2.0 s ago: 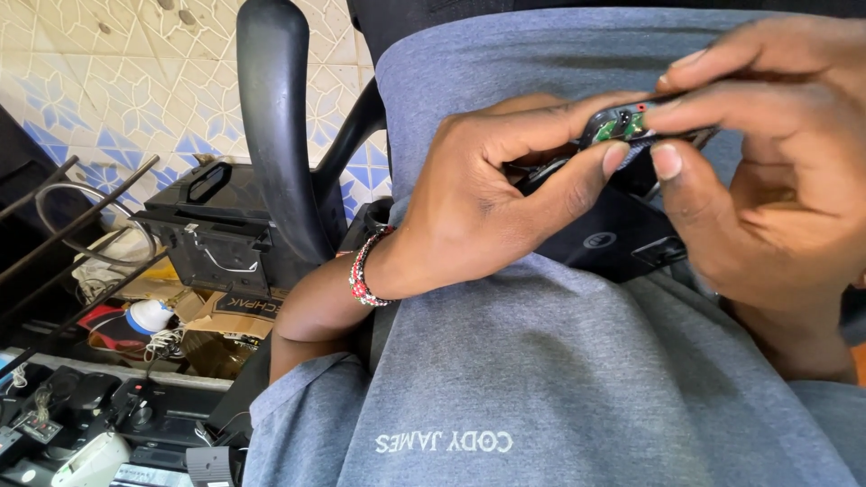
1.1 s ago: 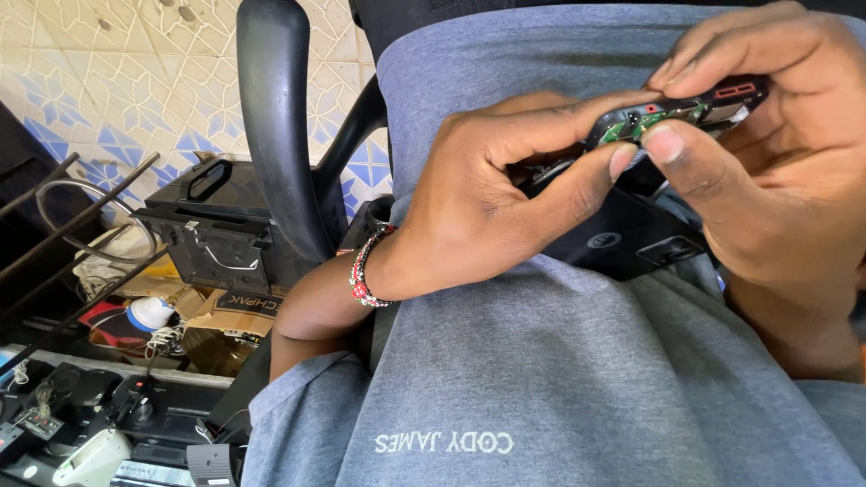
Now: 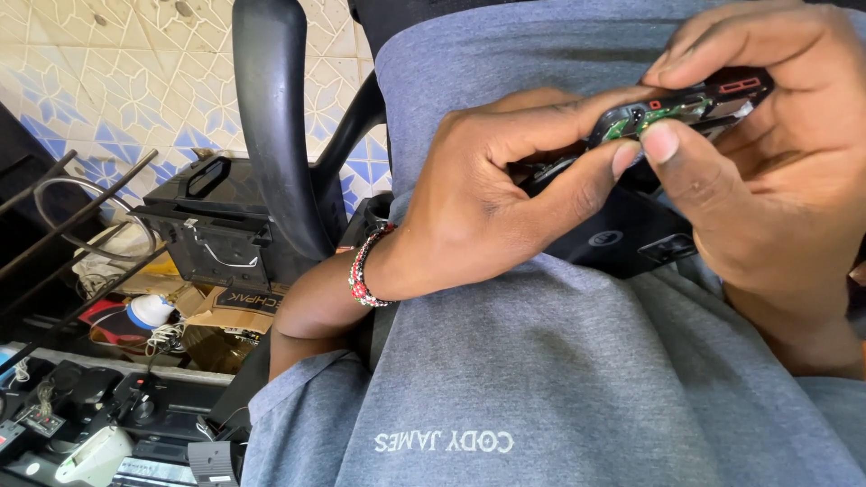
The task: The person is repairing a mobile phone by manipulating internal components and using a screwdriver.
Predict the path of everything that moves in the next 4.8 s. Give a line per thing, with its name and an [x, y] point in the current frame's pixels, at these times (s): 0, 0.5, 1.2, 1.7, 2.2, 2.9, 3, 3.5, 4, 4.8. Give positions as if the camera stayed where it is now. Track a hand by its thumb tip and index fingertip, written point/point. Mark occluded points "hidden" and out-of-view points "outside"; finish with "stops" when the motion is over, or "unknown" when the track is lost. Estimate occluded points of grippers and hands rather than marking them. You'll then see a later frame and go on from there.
right hand: [651, 123]/[694, 61] [653, 122]/[685, 73] [647, 118]/[678, 78] [650, 117]/[673, 87] [665, 131]/[682, 87] [671, 126]/[681, 86] [670, 128]/[679, 85] [661, 111]/[679, 78] [661, 109]/[675, 80] [656, 107]/[670, 76]

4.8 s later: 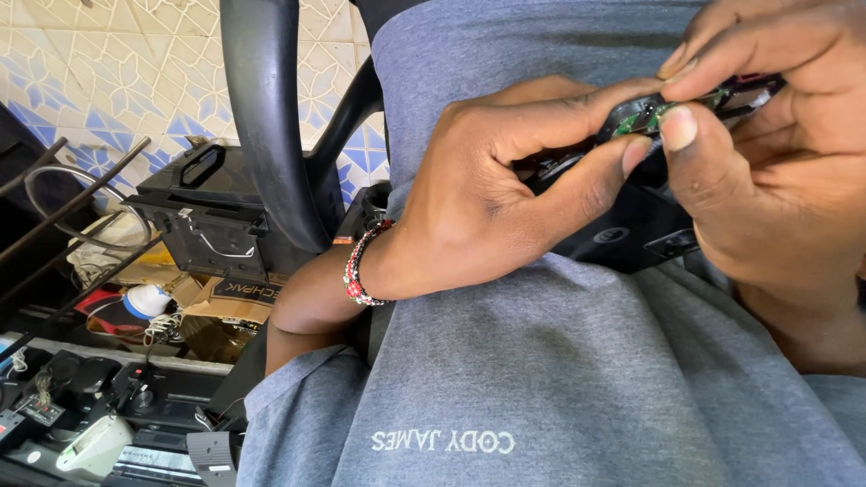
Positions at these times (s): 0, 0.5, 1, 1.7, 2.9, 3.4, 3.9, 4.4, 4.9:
opened smartphone body: [652, 122] [663, 96] [685, 42] outside outside outside outside outside outside
glossy dark HMD back cover: [622, 233] [624, 218] [624, 147] outside outside outside outside outside outside
left hand: [638, 152]/[669, 97] [637, 117]/[670, 67] outside outside outside outside outside outside outside
right hand: [674, 99]/[688, 65] [689, 76]/[680, 45] outside outside unknown

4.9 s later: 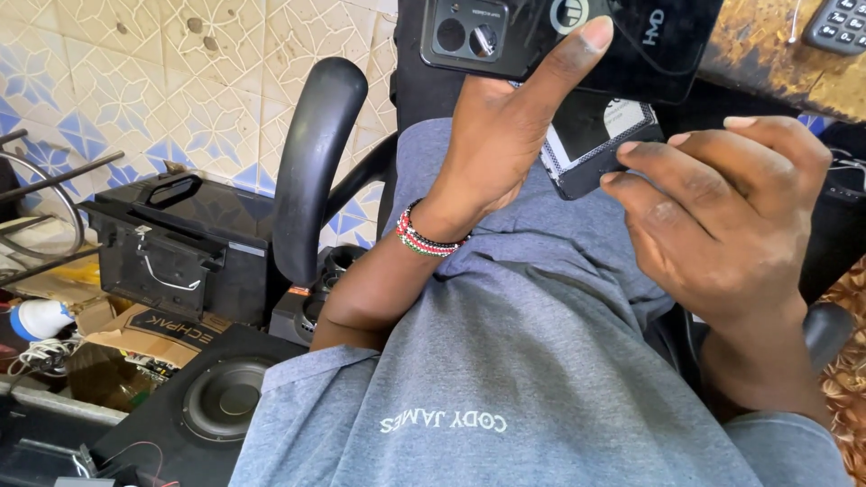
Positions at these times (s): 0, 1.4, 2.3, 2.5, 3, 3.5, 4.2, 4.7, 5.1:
opened smartphone body: [585, 129] [616, 139] [610, 193] [612, 191] [622, 168] [624, 166] [599, 162] [576, 118] [575, 81]
glossy dark HMD back cover: [568, 30] [583, 58] [611, 75] [611, 79] [602, 73] [598, 75] [617, 56] [571, 22] outside
small black plastic board cover: [605, 164] [648, 161] [630, 220] [633, 218] [643, 191] [649, 187] [682, 185] [630, 152] [635, 112]
left hand: [602, 32]/[601, 32] [626, 66]/[630, 69] [627, 125]/[618, 129] [640, 118]/[614, 141] [647, 86]/[608, 135] [647, 103]/[649, 111] [675, 190]/[631, 215] [646, 132]/[634, 116] [656, 102]/[655, 58]
right hand: [618, 157]/[614, 186] [594, 189]/[590, 220] [671, 207]/[662, 257] [669, 201]/[676, 255] [601, 208]/[580, 222] [613, 211]/[596, 208] [623, 222]/[606, 207] [671, 133]/[616, 174] outside

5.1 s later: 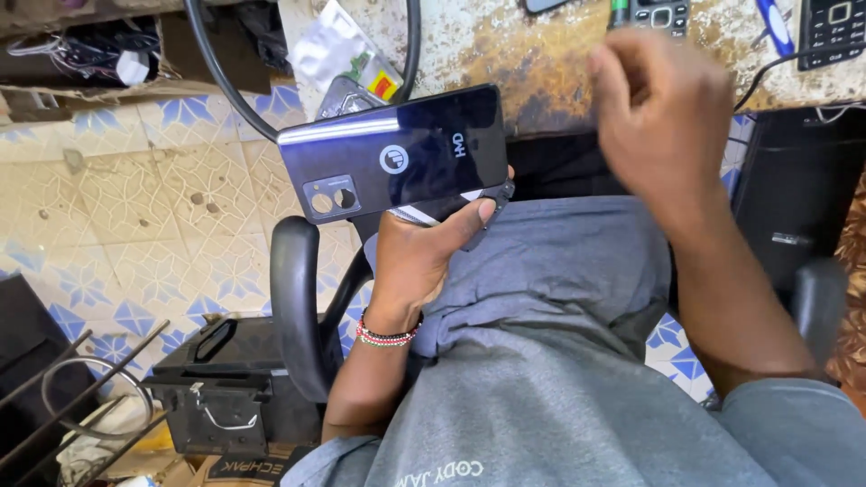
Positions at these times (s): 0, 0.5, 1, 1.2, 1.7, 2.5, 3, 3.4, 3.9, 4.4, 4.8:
opened smartphone body: [436, 208] [412, 204] [397, 205] [394, 202] [400, 200] [405, 217] [409, 225] [414, 225] [416, 226] [422, 228] [427, 231]
glossy dark HMD back cover: [395, 156] [368, 148] [350, 151] [343, 151] [348, 149] [361, 159] [363, 168] [369, 169] [372, 169] [376, 169] [377, 173]
small black plastic board cover: [490, 212] [467, 203] [458, 208] [451, 203] [456, 204] [462, 229] [468, 235] [473, 235] [475, 237] [481, 237] [485, 231]
green and black screwdriver: [620, 11] outside outside outside outside [586, 136] [577, 151] [580, 163] [583, 173] [590, 183] [597, 185]
dark keypad phone: [659, 12] outside outside [641, 17] [644, 39] [650, 75] stops
black phone case: [544, 4] outside outside outside outside hidden hidden hidden hidden hidden hidden
left hand: [498, 203]/[488, 169] [473, 194]/[463, 154] [460, 192]/[438, 139] [454, 189]/[436, 141] [458, 190]/[433, 136] [459, 220]/[454, 156] [465, 230]/[462, 176] [472, 231]/[463, 168] [473, 230]/[464, 168] [476, 229]/[460, 165] [479, 229]/[460, 148]
right hand: [588, 63]/[595, 78] [604, 1]/outside [612, 18]/outside outside outside [624, 134]/[629, 116] [618, 153]/[621, 134] [620, 165]/[633, 149] [618, 180]/[632, 156] [624, 192]/[626, 171] [632, 191]/[629, 181]

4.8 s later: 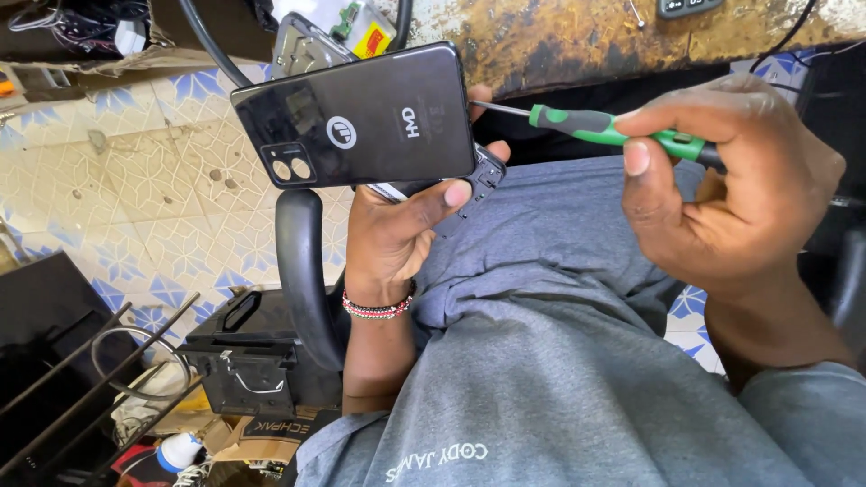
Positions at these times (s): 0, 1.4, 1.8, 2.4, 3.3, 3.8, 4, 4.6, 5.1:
opened smartphone body: [413, 188] [409, 195] [419, 189] [424, 188] [436, 181] [446, 185] [439, 186] [441, 189] [463, 187]
glossy dark HMD back cover: [356, 124] [346, 145] [362, 146] [367, 148] [401, 130] [415, 128] [405, 129] [419, 125] [441, 104]
small black plastic board cover: [476, 187] [456, 189] [466, 184] [469, 184] [488, 187] [498, 188] [494, 190] [503, 198] [516, 208]
green and black screwdriver: [595, 127] [625, 204] [657, 181] [635, 185] [596, 192] [563, 195] [599, 195] [602, 121] [605, 48]
left hand: [467, 184]/[448, 95] [452, 190]/[459, 144] [454, 188]/[468, 151] [459, 188]/[442, 205] [480, 175]/[476, 161] [493, 179]/[484, 154] [489, 179]/[475, 177] [494, 188]/[495, 177] [516, 192]/[503, 192]
right hand: [639, 134]/[637, 124] [699, 221]/[675, 230] [718, 204]/[697, 204] unknown

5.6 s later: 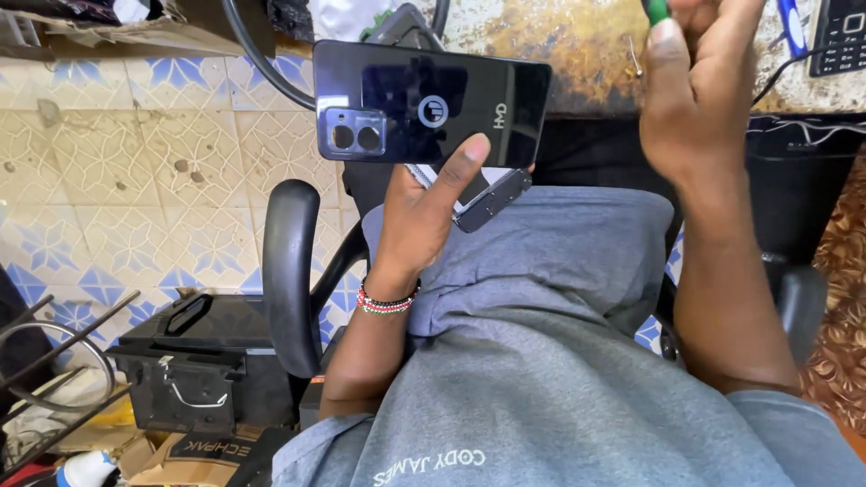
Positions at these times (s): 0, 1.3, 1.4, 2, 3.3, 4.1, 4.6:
opened smartphone body: [467, 180] [426, 189] [425, 193] [428, 196] [396, 182] [404, 168] [391, 164]
glossy dark HMD back cover: [433, 108] [407, 102] [407, 105] [413, 108] [365, 136] [380, 106] [361, 107]
small black plastic board cover: [492, 200] [451, 215] [450, 219] [450, 224] [440, 191] [457, 168] [448, 169]
green and black screwdriver: [656, 11] [604, 127] [603, 133] [618, 153] [532, 248] [519, 246] [512, 238]
left hand: [480, 142]/[478, 148] [409, 133]/[489, 110] [410, 137]/[488, 108] [413, 144]/[485, 123] [420, 145]/[445, 157] [435, 128]/[457, 151] [421, 127]/[421, 103]
right hand: [664, 28]/[670, 22] [639, 133]/[637, 118] [639, 139]/[639, 124] [645, 168]/[653, 146] [562, 263]/[560, 257] [515, 286]/[531, 238] [515, 278]/[530, 255]

